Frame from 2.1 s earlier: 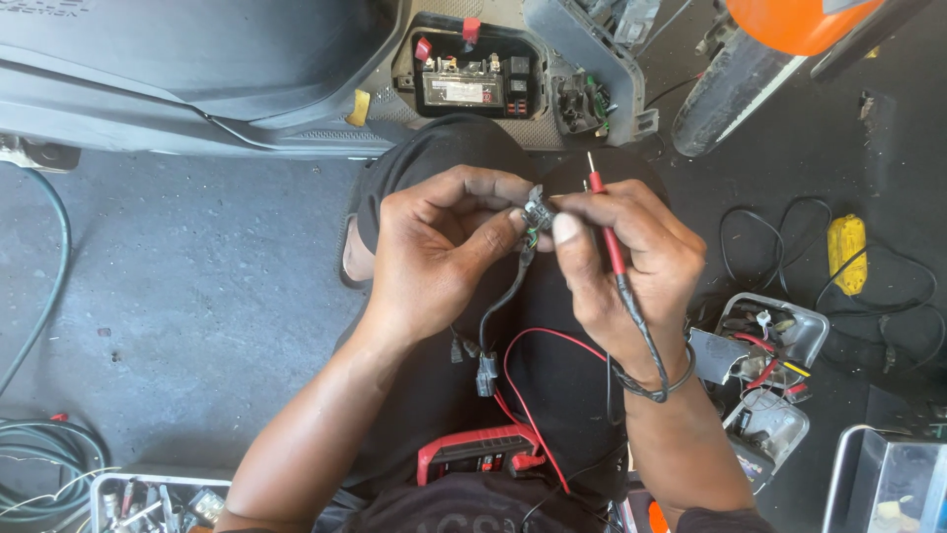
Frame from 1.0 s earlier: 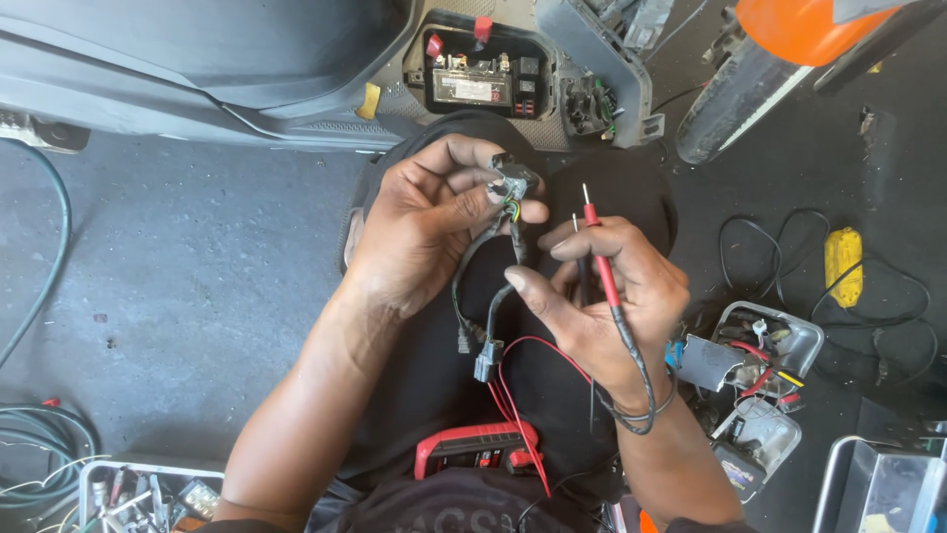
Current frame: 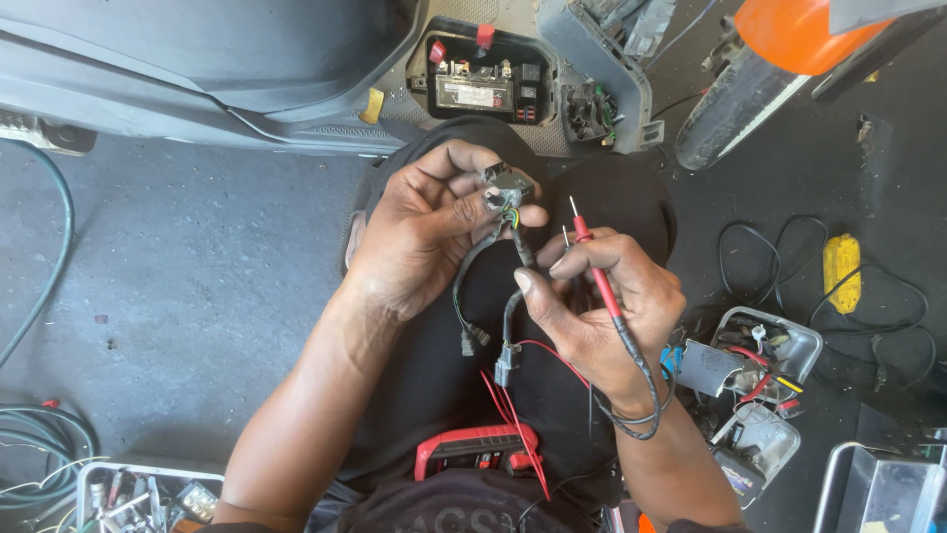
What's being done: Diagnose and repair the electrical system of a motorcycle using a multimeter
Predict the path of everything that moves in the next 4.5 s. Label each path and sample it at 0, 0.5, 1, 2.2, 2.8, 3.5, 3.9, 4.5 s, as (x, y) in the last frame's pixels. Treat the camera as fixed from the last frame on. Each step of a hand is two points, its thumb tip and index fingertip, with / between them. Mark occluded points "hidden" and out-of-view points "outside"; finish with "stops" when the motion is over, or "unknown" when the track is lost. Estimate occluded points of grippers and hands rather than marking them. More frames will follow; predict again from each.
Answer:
wiring harness with switch and connectors: (521, 249) (522, 249) (534, 243) (536, 244) (534, 243) (538, 259) (534, 263) (526, 264)
red multimeter probe: (599, 275) (599, 274) (607, 259) (605, 256) (605, 252) (612, 255) (607, 255) (603, 257)
black multimeter probe: (573, 286) (573, 285) (586, 274) stops
left hand: (493, 203)/(495, 177) (493, 200)/(495, 171) (498, 198)/(513, 140) (419, 309)/(426, 292) (450, 349)/(475, 327) (493, 388)/(498, 386) (499, 394)/(508, 401) (517, 396)/(530, 405)
right hand: (519, 272)/(558, 278) (522, 269)/(560, 274) (535, 255)/(569, 260) (534, 255)/(566, 258) (539, 252)/(569, 254) (544, 255)/(580, 259) (541, 257)/(571, 262) (538, 254)/(565, 263)

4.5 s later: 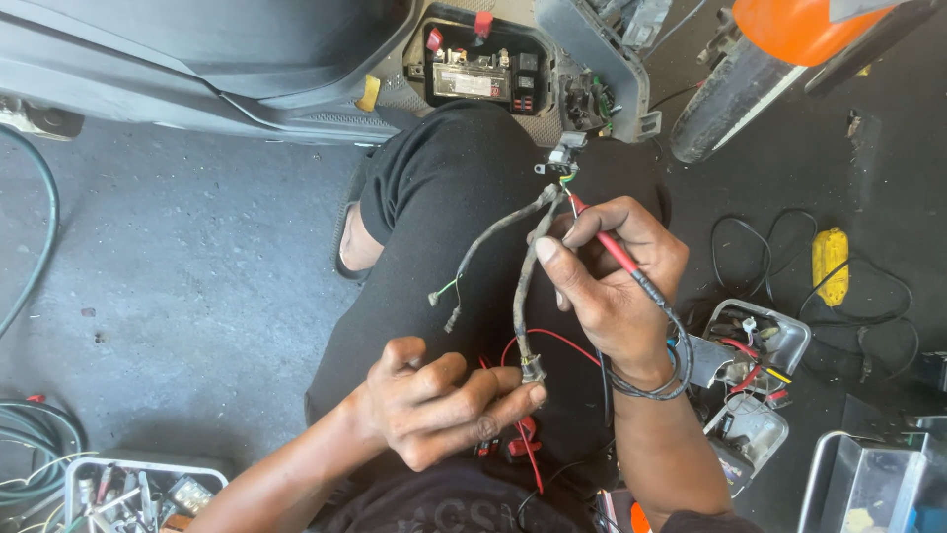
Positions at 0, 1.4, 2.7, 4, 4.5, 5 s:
red multimeter probe: (608, 241) (610, 238) (660, 321) (604, 366) (581, 373) (572, 372)
black multimeter probe: (587, 261) (588, 259) (625, 351) (572, 389) (560, 385) (557, 383)
left hand: (521, 381)/(536, 389) (507, 379)/(504, 379) (468, 340)/(460, 318) (487, 335)/(496, 317) (493, 358)/(502, 322) (490, 361)/(497, 327)
right hand: (543, 239)/(570, 248) (542, 239)/(575, 239) (639, 345)/(620, 310) (535, 396)/(536, 359) (515, 370)/(530, 344) (516, 372)/(520, 340)

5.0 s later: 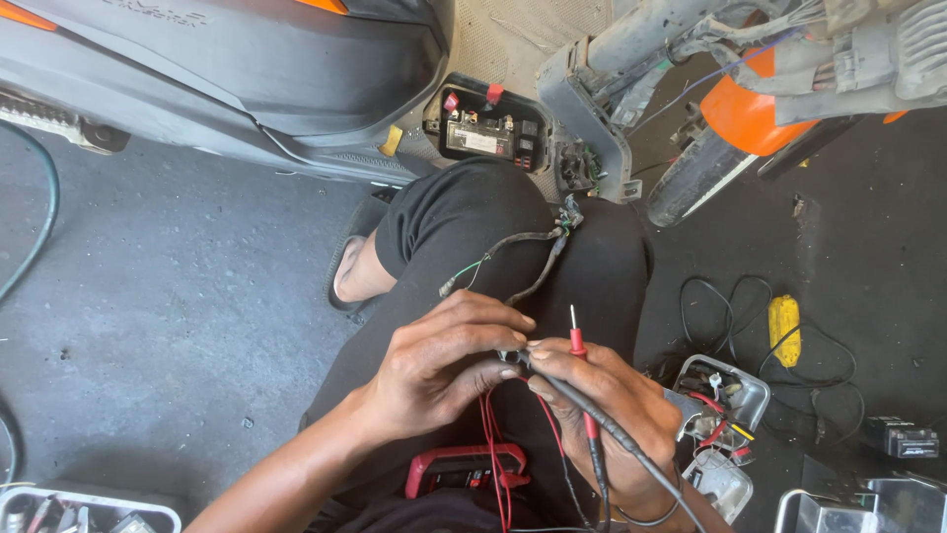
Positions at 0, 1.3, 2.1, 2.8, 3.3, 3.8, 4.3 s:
wiring harness with switch and connectors: (542, 275) (578, 284) (824, 418) (857, 476) stops
red multimeter probe: (584, 385) (606, 404) outside outside outside outside outside
black multimeter probe: (571, 394) (597, 421) outside outside outside outside outside
left hand: (515, 371)/(521, 343) (542, 391)/(551, 361) (741, 509)/(768, 495) outside outside/(822, 521) (785, 529)/(816, 512) (784, 530)/outside
right hand: (535, 384)/(540, 355) (562, 405)/(565, 387) outside/(759, 522) outside outside outside (756, 531)/outside

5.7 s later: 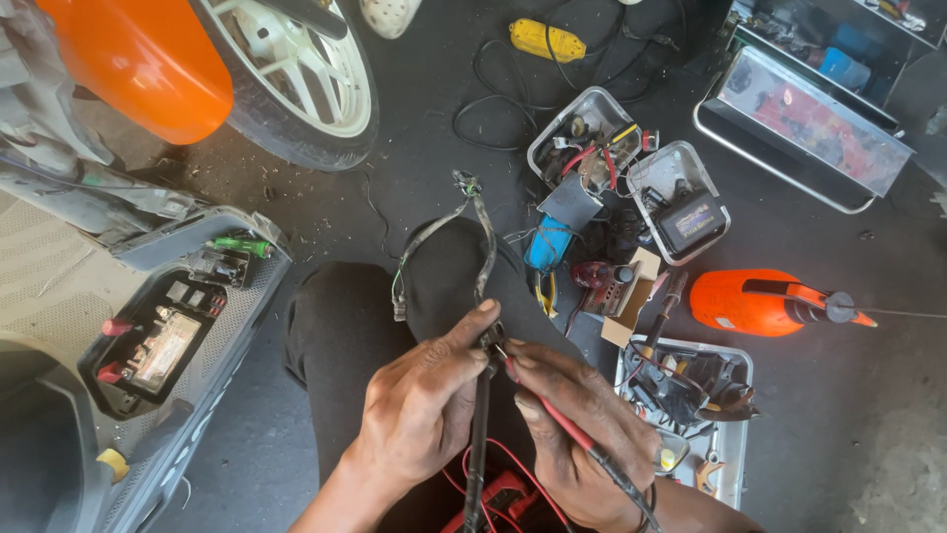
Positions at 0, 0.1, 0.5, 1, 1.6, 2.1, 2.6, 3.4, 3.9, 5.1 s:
wiring harness with switch and connectors: (488, 259) (485, 257) (484, 258) (479, 250) (478, 252) (477, 251) (478, 249) (508, 230) (526, 224) (499, 281)
red multimeter probe: (559, 415) (556, 410) (547, 394) (539, 397) (537, 396) (533, 402) (533, 393) (556, 384) (569, 375) (565, 373)
black multimeter probe: (479, 422) (474, 417) (447, 403) (479, 426) (437, 430) (458, 430) (464, 429) (472, 395) (509, 376) (521, 367)
left hand: (479, 372)/(476, 358) (479, 364)/(472, 350) (481, 353)/(462, 329) (483, 379)/(473, 346) (471, 368)/(460, 339) (473, 366)/(466, 338) (481, 366)/(474, 333) (493, 346)/(493, 296) (520, 333)/(519, 290) (506, 336)/(511, 311)
right hand: (526, 401)/(521, 364) (524, 391)/(516, 360) (512, 376)/(510, 342) (500, 379)/(499, 343) (501, 384)/(502, 347) (497, 379)/(495, 346) (505, 372)/(497, 341) (527, 363)/(522, 335) (542, 352)/(543, 328) (540, 347)/(538, 331)

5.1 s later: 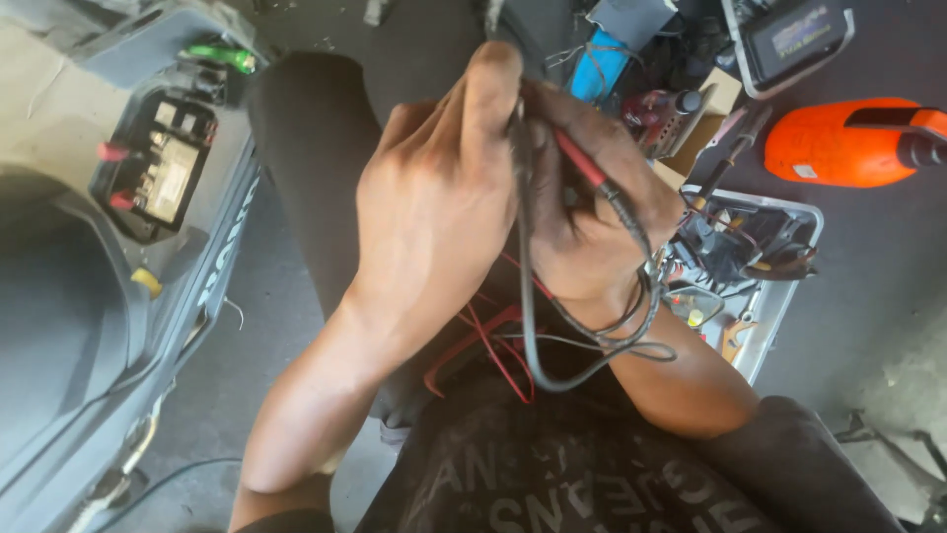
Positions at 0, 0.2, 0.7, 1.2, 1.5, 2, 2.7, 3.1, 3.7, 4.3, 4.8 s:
wiring harness with switch and connectors: (493, 18) outside outside outside outside outside hidden hidden hidden (491, 13) outside
red multimeter probe: (579, 158) (570, 152) (566, 154) (563, 154) (563, 154) (566, 160) (579, 156) (568, 164) (563, 152) (560, 155) (541, 152)
black multimeter probe: (521, 155) (522, 137) (506, 150) (504, 150) (505, 146) (518, 154) (559, 136) (547, 132) (538, 131) (520, 154) (451, 145)
left hand: (505, 115)/(507, 64) (485, 119)/(497, 58) (486, 121)/(490, 72) (486, 123)/(491, 68) (486, 121)/(491, 75) (479, 126)/(488, 70) (484, 109)/(489, 25) (475, 115)/(491, 50) (473, 112)/(489, 53) (496, 125)/(490, 68) (482, 116)/(474, 66)
right hand: (547, 121)/(545, 94) (526, 119)/(523, 95) (536, 117)/(521, 93) (535, 117)/(518, 94) (532, 117)/(516, 94) (516, 123)/(517, 97) (535, 125)/(513, 123) (522, 127)/(509, 102) (506, 135)/(507, 93) (512, 130)/(517, 96) (520, 122)/(513, 95)

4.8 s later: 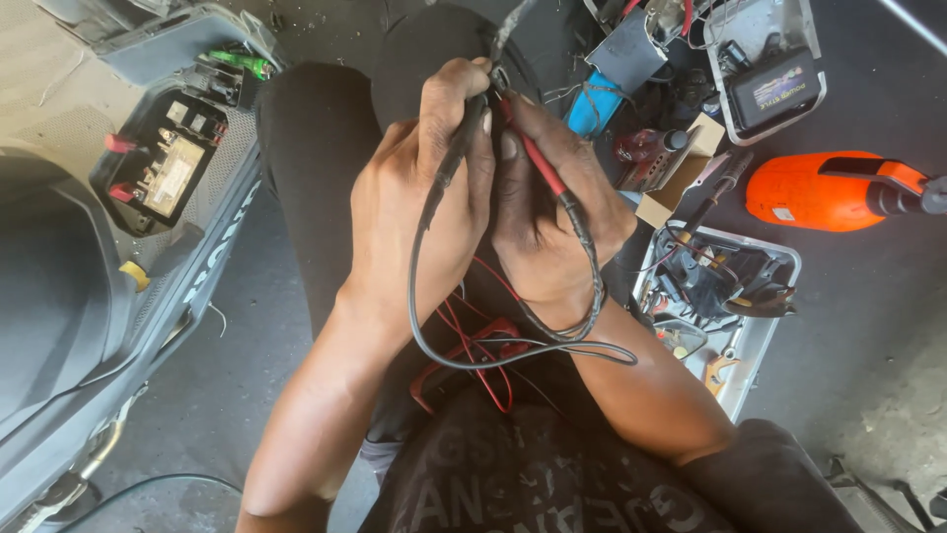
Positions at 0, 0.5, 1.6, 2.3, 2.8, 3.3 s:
wiring harness with switch and connectors: (512, 21) (513, 14) hidden hidden outside (433, 12)
black multimeter probe: (456, 151) (456, 154) (493, 155) (489, 144) (473, 175) (474, 224)
left hand: (486, 126)/(482, 80) (487, 126)/(474, 81) (509, 132)/(483, 78) (510, 131)/(481, 67) (495, 131)/(482, 77) (481, 214)/(461, 166)
right hand: (521, 133)/(516, 108) (522, 128)/(515, 103) (523, 130)/(513, 106) (526, 123)/(514, 101) (522, 138)/(507, 111) (491, 169)/(486, 91)

